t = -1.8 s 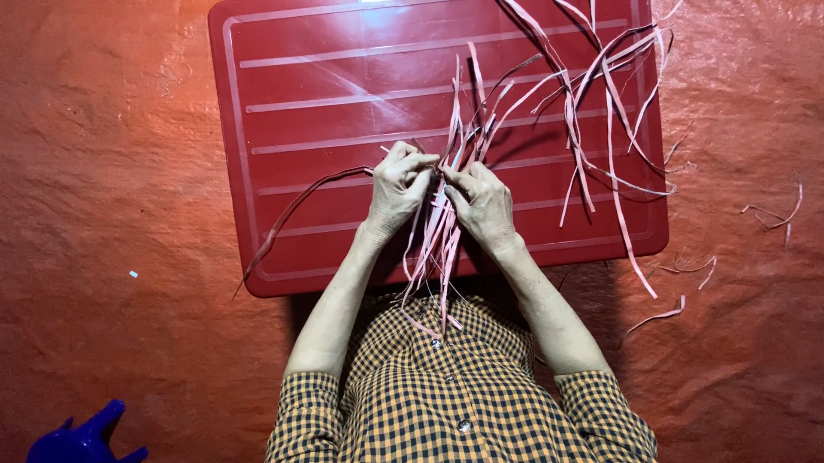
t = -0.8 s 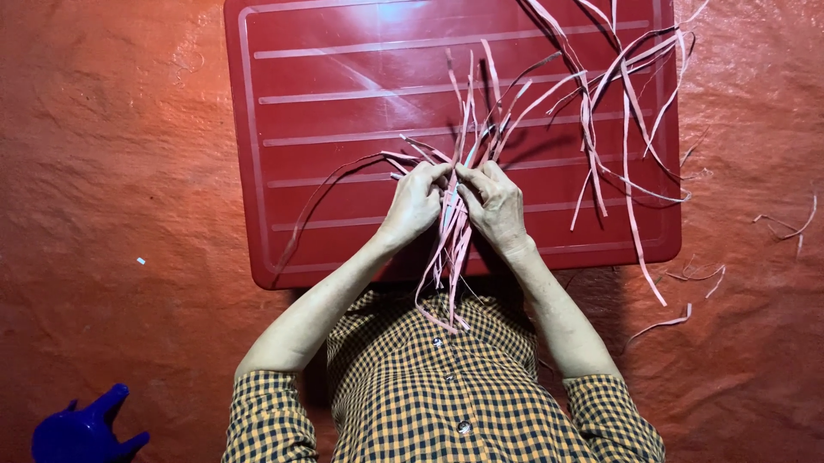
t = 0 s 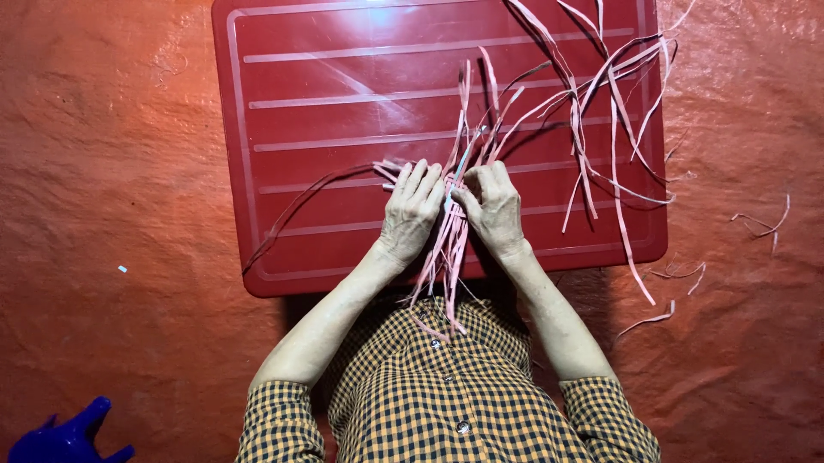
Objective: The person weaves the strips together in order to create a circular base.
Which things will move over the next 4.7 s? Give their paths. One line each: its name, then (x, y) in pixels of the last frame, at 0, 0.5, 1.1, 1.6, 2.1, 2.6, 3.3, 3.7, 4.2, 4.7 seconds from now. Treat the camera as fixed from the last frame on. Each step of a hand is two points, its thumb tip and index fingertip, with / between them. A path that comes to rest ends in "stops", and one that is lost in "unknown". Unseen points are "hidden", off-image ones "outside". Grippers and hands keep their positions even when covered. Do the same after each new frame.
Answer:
left hand: (438, 191)/(442, 180) (440, 194)/(445, 181) (437, 197)/(447, 187) (414, 202)/(416, 194) (443, 226)/(432, 205) (444, 215)/(443, 190) (443, 209)/(437, 204) (441, 211)/(442, 192) (442, 209)/(440, 194) (437, 212)/(450, 195)
right hand: (450, 189)/(465, 179) (449, 194)/(462, 181) (452, 196)/(462, 184) (451, 193)/(462, 185) (451, 195)/(465, 185) (452, 196)/(464, 186) (451, 197)/(463, 188) (449, 209)/(459, 186) (452, 208)/(454, 197) (453, 207)/(467, 199)

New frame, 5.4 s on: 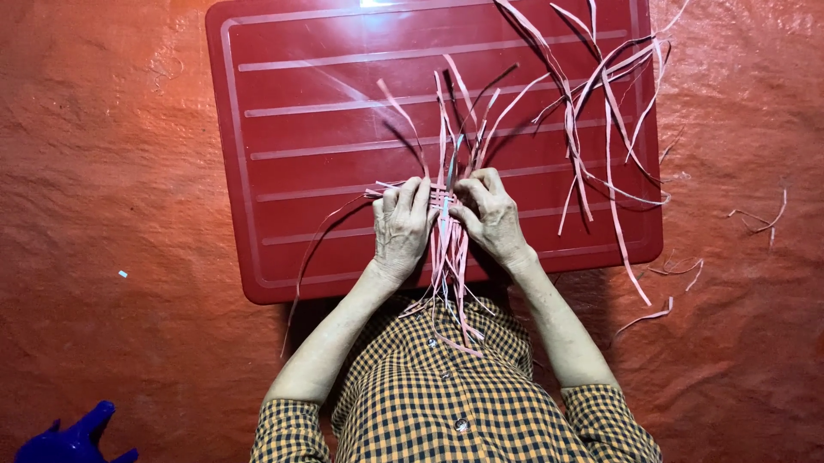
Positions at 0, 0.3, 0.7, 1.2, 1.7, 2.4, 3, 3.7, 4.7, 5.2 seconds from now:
woven piece of pink strips: (444, 203) (446, 204) (447, 205) (450, 206) (455, 207) (455, 207) (460, 203) stops
left hand: (439, 208)/(429, 178) (433, 210)/(441, 187) (432, 209)/(441, 190) (435, 208)/(451, 191) (435, 216)/(447, 198) (444, 212)/(445, 214) (445, 214)/(448, 204) (446, 209)/(462, 182) (449, 210)/(458, 186) (452, 213)/(468, 190)
right hand: (447, 208)/(455, 188) (446, 208)/(454, 190) (447, 206)/(456, 190) (451, 207)/(455, 190) (465, 224)/(460, 189) (465, 216)/(460, 188) (471, 212)/(481, 200) (475, 207)/(477, 186) (474, 166)/(472, 150) (479, 184)/(475, 176)

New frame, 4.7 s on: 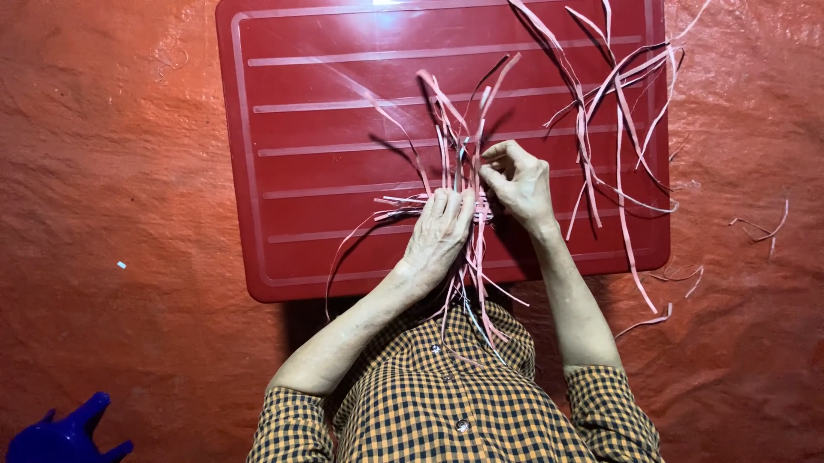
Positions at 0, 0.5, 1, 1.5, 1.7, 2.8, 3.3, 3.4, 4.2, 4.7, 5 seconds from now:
left hand: (458, 213)/(468, 190) (461, 216)/(478, 194) (465, 219)/(479, 206) (455, 217)/(473, 198) (456, 219)/(473, 199) (464, 220)/(485, 197) (462, 212)/(472, 197) (467, 215)/(475, 202) (470, 180)/(471, 175) (479, 179)/(473, 180) (474, 185)/(480, 170)
right hand: (485, 170)/(484, 153) (490, 188)/(486, 179) (481, 194)/(484, 193) (502, 202)/(488, 183) (498, 212)/(483, 192) (496, 231)/(507, 184) (488, 194)/(496, 177) (485, 191)/(487, 180) (492, 186)/(492, 186) stops

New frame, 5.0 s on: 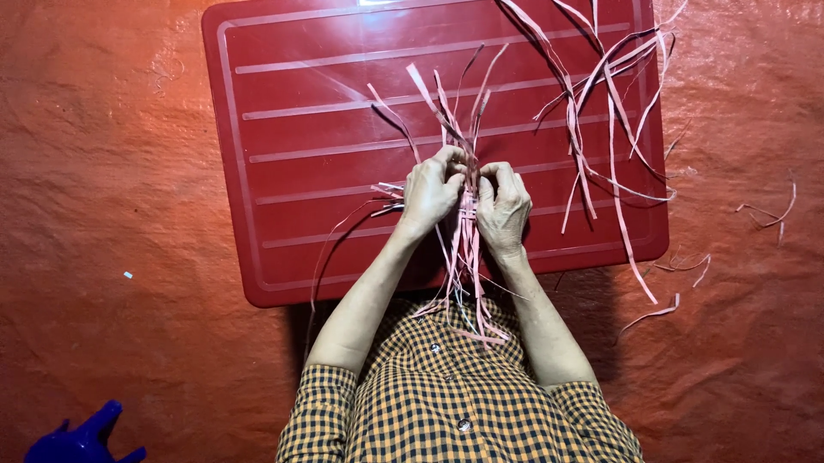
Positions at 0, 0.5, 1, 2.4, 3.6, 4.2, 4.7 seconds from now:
left hand: (463, 176)/(467, 161) (472, 173)/(469, 165) (462, 171)/(465, 161) (476, 181)/(470, 177) (455, 169)/(448, 171) (470, 176)/(462, 170) (470, 183)/(463, 177)
right hand: (483, 175)/(482, 175) (490, 174)/(489, 173) (473, 181)/(472, 175) (494, 175)/(494, 175) (477, 189)/(480, 182) (487, 215)/(490, 188) (483, 212)/(489, 196)

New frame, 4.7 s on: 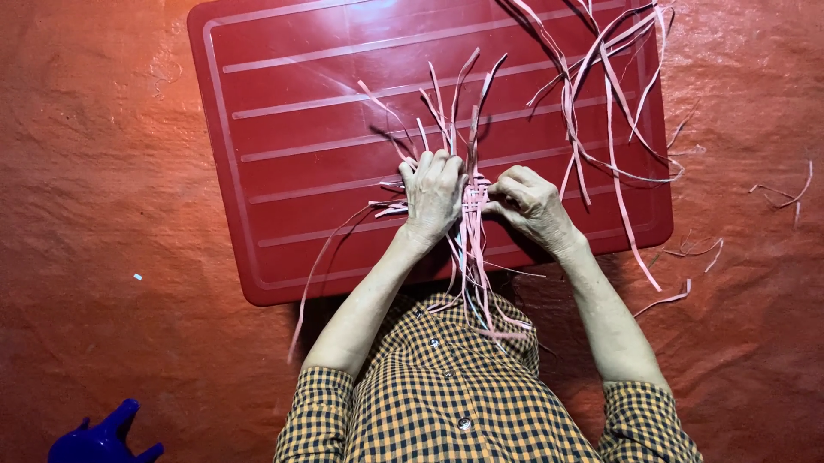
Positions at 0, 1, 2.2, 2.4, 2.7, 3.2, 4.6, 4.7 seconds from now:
left hand: (466, 178)/(459, 173) (466, 177)/(460, 172) (466, 174)/(464, 170) (465, 176)/(463, 163) (426, 178)/(442, 153) (435, 197)/(420, 174) (453, 219)/(439, 172) (452, 217)/(433, 171)
right hand: (480, 208)/(486, 191) (473, 169)/(478, 163) (493, 149)/(491, 148) (482, 171)/(472, 166) (462, 179)/(451, 168) (464, 170)/(466, 173) stops

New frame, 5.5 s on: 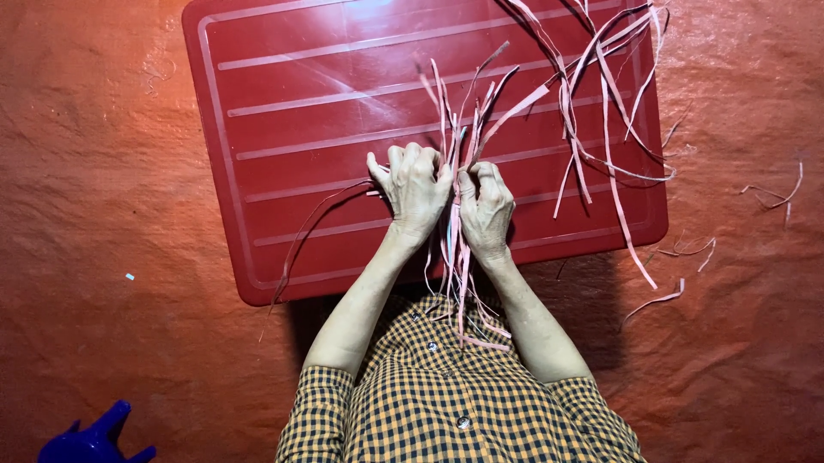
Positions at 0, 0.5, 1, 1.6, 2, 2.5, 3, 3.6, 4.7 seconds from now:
left hand: (446, 166)/(437, 171) (440, 170)/(427, 128) (449, 152)/(435, 151) (448, 153)/(445, 148) (450, 164)/(444, 160) (445, 181)/(455, 178) (448, 164)/(435, 160) (448, 165)/(442, 164) (442, 174)/(443, 175)
right hand: (465, 172)/(466, 175) (463, 172)/(465, 175) (463, 172)/(466, 176) (462, 172)/(461, 174) (463, 173)/(459, 171) (454, 177)/(455, 175) (460, 196)/(464, 175) (475, 226)/(479, 201) (478, 208)/(471, 167)

